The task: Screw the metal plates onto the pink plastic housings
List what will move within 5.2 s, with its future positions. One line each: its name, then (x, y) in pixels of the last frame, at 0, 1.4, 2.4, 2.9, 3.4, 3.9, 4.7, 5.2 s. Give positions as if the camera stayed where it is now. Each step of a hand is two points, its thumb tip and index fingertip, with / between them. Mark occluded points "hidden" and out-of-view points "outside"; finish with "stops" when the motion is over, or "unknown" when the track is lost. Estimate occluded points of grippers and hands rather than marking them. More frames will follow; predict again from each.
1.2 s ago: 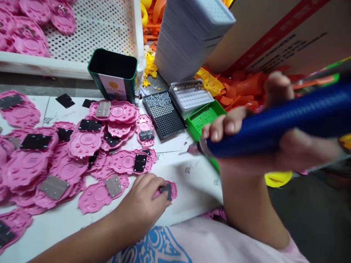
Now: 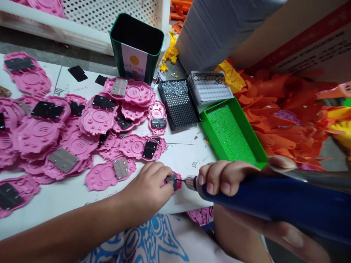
blue electric screwdriver: (280, 197) (249, 210) (320, 31) (318, 23) (346, 42) (286, 207) (270, 230) (309, 206)
left hand: (174, 186)/(169, 191) (169, 186)/(168, 191) (173, 190)/(179, 176) (172, 192)/(176, 179) (167, 190)/(175, 175) (172, 190)/(175, 175) (173, 187)/(175, 175) (169, 189)/(178, 179)
right hand: (302, 227)/(276, 164) (241, 242)/(207, 207) (260, 50)/(248, 61) (251, 49)/(240, 65) (327, 40)/(290, 57) (334, 262)/(291, 168) outside/(276, 197) unknown

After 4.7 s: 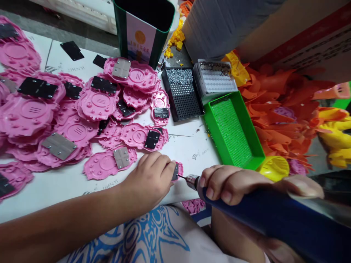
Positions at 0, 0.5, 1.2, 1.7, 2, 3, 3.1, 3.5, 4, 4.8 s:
blue electric screwdriver: (282, 216) (328, 191) outside outside outside (313, 211) (311, 212) (304, 213) (308, 220) (316, 232)
pink housing with grey plate: (172, 171) (173, 176) (172, 179) (173, 176) (171, 177) (172, 174) stops
left hand: (174, 178)/(176, 166) (170, 179)/(178, 169) (170, 196)/(178, 170) (172, 198)/(175, 173) (170, 197)/(173, 172) (168, 196)/(173, 175) (168, 196)/(173, 176) (169, 197)/(172, 175) (179, 187)/(177, 183) (180, 192)/(176, 176)

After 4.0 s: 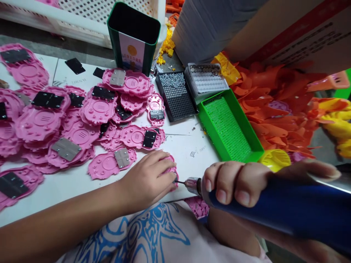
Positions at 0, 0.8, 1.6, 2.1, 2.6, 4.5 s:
blue electric screwdriver: (280, 195) (285, 203) (274, 198) (282, 201) outside (281, 198)
left hand: (177, 182)/(175, 179) (179, 188)/(174, 173) (173, 194)/(171, 172) (171, 191)/(174, 169) (165, 200)/(169, 177) (166, 197)/(169, 175)

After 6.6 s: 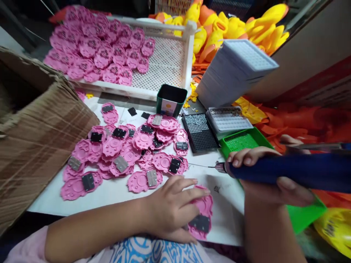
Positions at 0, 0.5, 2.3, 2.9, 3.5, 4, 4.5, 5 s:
blue electric screwdriver: (296, 170) (301, 168) hidden (322, 161) outside (323, 155) (319, 157) (332, 156)
pink housing with grey plate: (200, 213) (169, 161) (161, 159) stops
pink plastic housing: (143, 65) (143, 65) hidden (147, 54) (242, 174) (209, 193) (228, 202) (228, 202)
left hand: (199, 242)/(195, 211) (171, 177)/(167, 162) unknown
right hand: (280, 178)/(271, 160) (282, 175)/(255, 160) unknown

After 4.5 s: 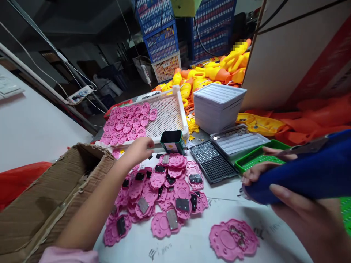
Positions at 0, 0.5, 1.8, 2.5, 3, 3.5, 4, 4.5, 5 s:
blue electric screwdriver: (304, 174) (314, 171) (311, 181) (332, 174) (305, 176) (313, 178) (304, 176) (312, 176) (324, 174)
pink plastic housing: (233, 240) (233, 240) (237, 236) (238, 235) (232, 227) stops
black metal plate: (159, 156) (158, 154) hidden (242, 235) (233, 230) (236, 231) (238, 230) (236, 230) (234, 228)
left hand: (152, 152)/(154, 151) (160, 152)/(158, 152) (239, 235)/(237, 242) (242, 247)/(248, 247) (241, 244)/(237, 237) (242, 241)/(236, 234) (242, 240)/(238, 235) (240, 240)/(237, 235) (239, 238)/(236, 239)
right hand: (256, 179)/(273, 155) (259, 181)/(260, 154) (262, 184)/(271, 156) (269, 187)/(265, 157) (271, 189)/(270, 158) (271, 186)/(269, 152) (269, 187)/(266, 152) (267, 184)/(262, 147) (276, 185)/(273, 155)

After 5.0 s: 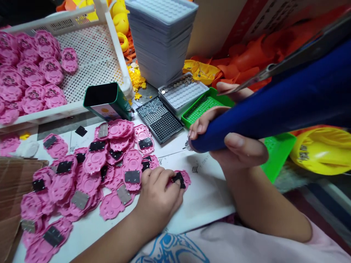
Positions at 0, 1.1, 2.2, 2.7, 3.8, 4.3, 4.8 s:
blue electric screwdriver: (280, 107) hidden (187, 32) (211, 13) (261, 182) (252, 193) (242, 79)
pink plastic housing: (177, 180) (175, 181) (183, 186) stops
black metal plate: (178, 180) (176, 179) (185, 185) stops
left hand: (181, 185)/(179, 187) (177, 184)/(178, 189) (182, 190)/(184, 196) (185, 191)/(185, 193) (183, 188)/(183, 196) (185, 189)/(186, 194) (184, 191)/(187, 194)
right hand: (222, 138)/(220, 97) (234, 119)/(230, 94) (158, 74)/(163, 84) (174, 68)/(170, 82) (238, 216)/(221, 186) (209, 211)/(203, 187) (200, 100)/(201, 80)

